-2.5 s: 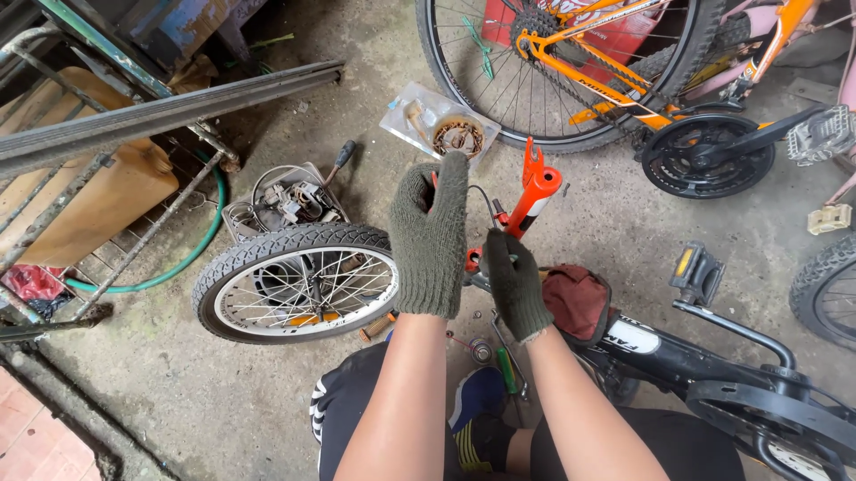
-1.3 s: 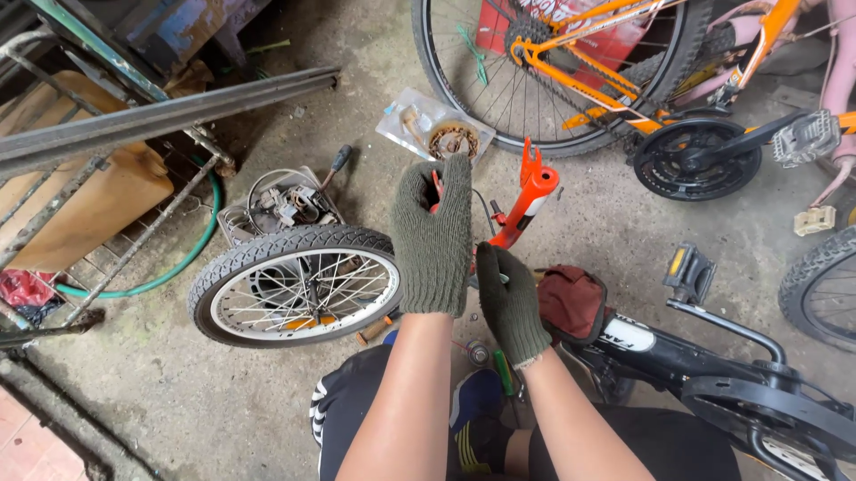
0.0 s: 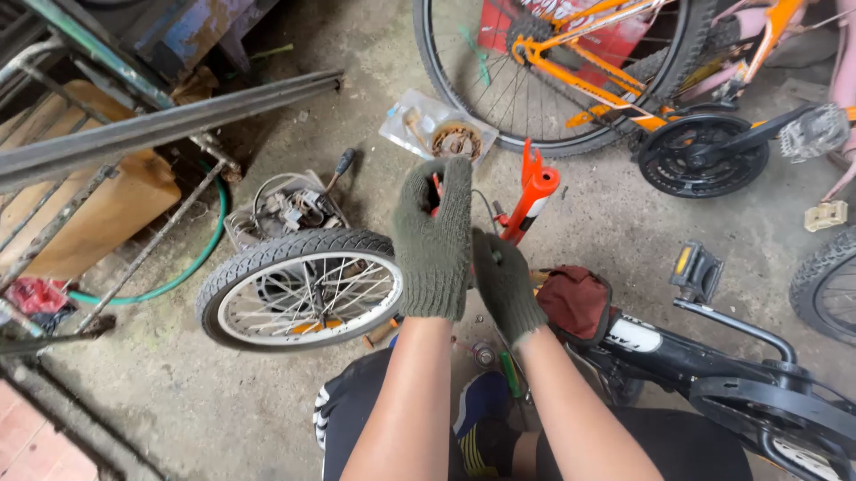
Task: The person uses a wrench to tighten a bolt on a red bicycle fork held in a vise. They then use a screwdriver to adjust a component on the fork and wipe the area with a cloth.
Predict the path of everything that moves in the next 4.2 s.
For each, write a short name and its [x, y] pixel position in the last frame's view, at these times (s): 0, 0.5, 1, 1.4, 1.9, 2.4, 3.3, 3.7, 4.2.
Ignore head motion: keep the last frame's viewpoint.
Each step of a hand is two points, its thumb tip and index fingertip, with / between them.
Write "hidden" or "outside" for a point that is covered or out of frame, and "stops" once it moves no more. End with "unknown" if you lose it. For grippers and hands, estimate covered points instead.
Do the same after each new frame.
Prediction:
red bicycle fork: [511, 234] [503, 243] [505, 238] [503, 238] [506, 230] [505, 234] [491, 251] stops
silver wrench: [495, 257] [488, 270] [493, 264] [478, 255] [504, 258] [505, 266] [480, 298] [493, 305] [477, 293]
left hand: [462, 174]/[461, 171] [441, 176]/[455, 170] [414, 183]/[447, 180] [395, 173]/[453, 198] [423, 183]/[446, 175] [424, 176]/[454, 178] [429, 176]/[457, 172] [429, 174]/[461, 179] [376, 166]/[441, 164]
right hand: [472, 239]/[471, 247] [464, 242]/[461, 260] [471, 237]/[473, 270] [462, 234]/[460, 260] [480, 234]/[479, 258] [484, 240]/[481, 265] [473, 307]/[469, 295] [493, 323]/[492, 303] [480, 321]/[477, 297]

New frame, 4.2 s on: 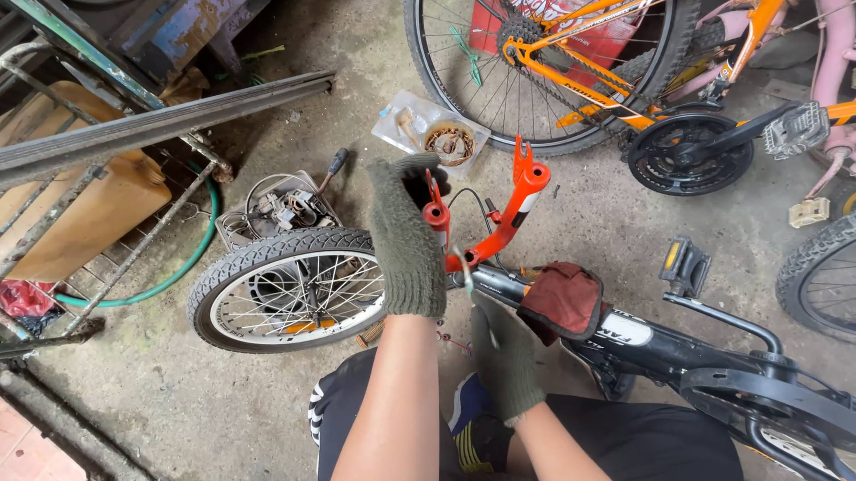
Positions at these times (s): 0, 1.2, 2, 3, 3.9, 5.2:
silver wrench: [475, 294] [478, 292] [480, 281] [443, 239] [344, 237] hidden
left hand: [375, 167]/[439, 165] [421, 185]/[436, 178] [438, 215]/[433, 212] [437, 215]/[431, 205] [334, 139]/[317, 110] [431, 230]/[430, 239]
right hand: [477, 321]/[475, 297] [495, 340]/[483, 299] [478, 299]/[473, 267] [455, 273]/[472, 242] [513, 372]/[523, 334] [497, 104]/[494, 102]

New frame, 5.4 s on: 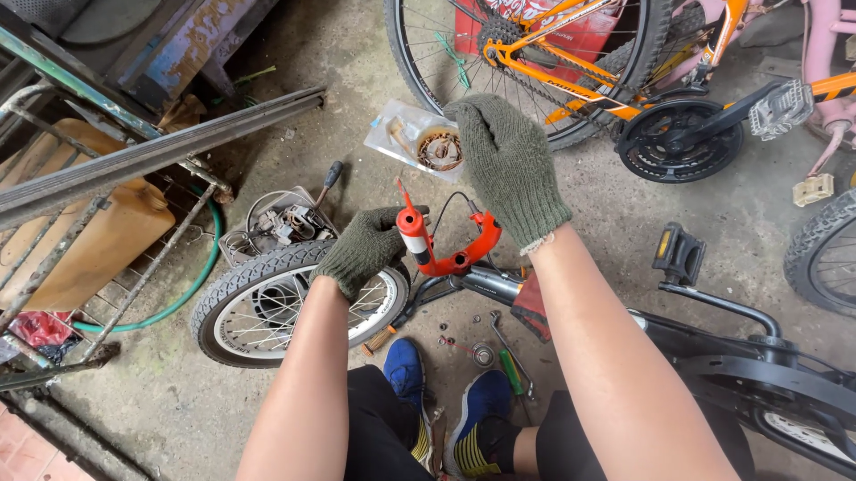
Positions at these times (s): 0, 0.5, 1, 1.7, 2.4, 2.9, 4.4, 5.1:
left hand: [413, 231]/[416, 235] [414, 231]/[412, 242] [412, 239]/[415, 234] [417, 233]/[421, 233] [417, 236]/[423, 226] [419, 236]/[428, 238] [421, 231]/[425, 220] [417, 234]/[421, 210]
right hand: [454, 111]/[458, 105] [459, 111]/[452, 108] [471, 118]/[461, 112] stops

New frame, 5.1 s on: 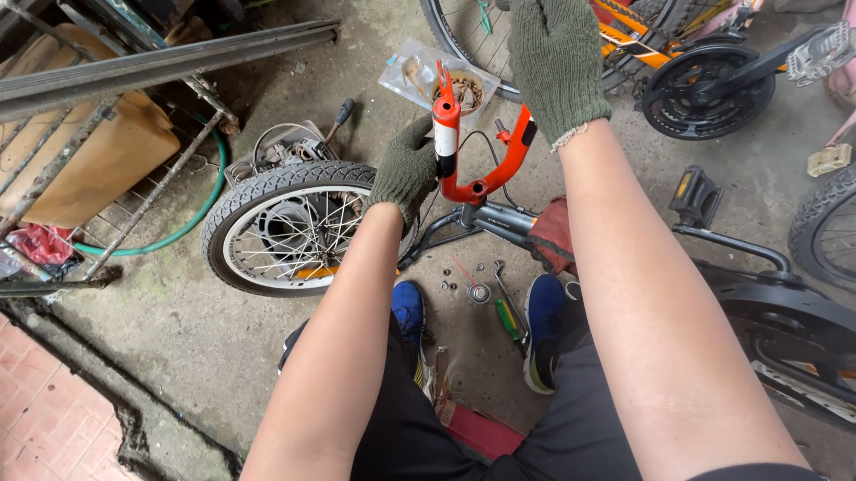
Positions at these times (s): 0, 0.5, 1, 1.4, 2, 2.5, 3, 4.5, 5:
red bicycle fork: [486, 186] [494, 187] [499, 184] [488, 167] [480, 152] stops
left hand: [442, 145]/[445, 124] [444, 147]/[446, 141] [452, 150]/[448, 142] [441, 142]/[448, 139] [440, 131]/[439, 121] [429, 133]/[433, 123] [429, 138]/[435, 125] [430, 139]/[437, 130] [429, 144]/[438, 140]
right hand: outside/[511, 6] [510, 4]/[506, 27] outside/[508, 11] [526, 19]/[508, 33] [495, 90]/[499, 92] [490, 92]/[495, 94] [484, 97]/[490, 96] [489, 96]/[496, 95] [491, 92]/[495, 88]

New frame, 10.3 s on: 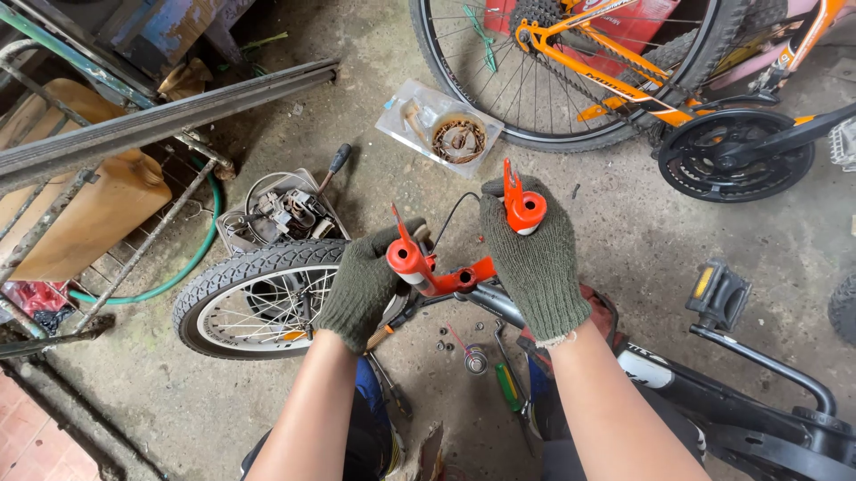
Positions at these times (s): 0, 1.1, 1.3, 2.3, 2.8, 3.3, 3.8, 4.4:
silver wrench: [421, 235] hidden hidden [376, 325] [373, 325] hidden hidden [453, 359]
left hand: [422, 251]/[425, 234] [419, 251]/[427, 230] [427, 253]/[435, 235] [413, 280]/[405, 289] [415, 277]/[407, 291] [418, 280]/[417, 283] [418, 308]/[426, 300] [495, 345]/[517, 330]
right hand: [485, 198]/[488, 184] [482, 200]/[486, 186] [481, 201]/[486, 187] [481, 203]/[484, 190] [479, 205]/[483, 191] [480, 201]/[485, 189] [483, 196]/[491, 188] [518, 307]/[523, 303]

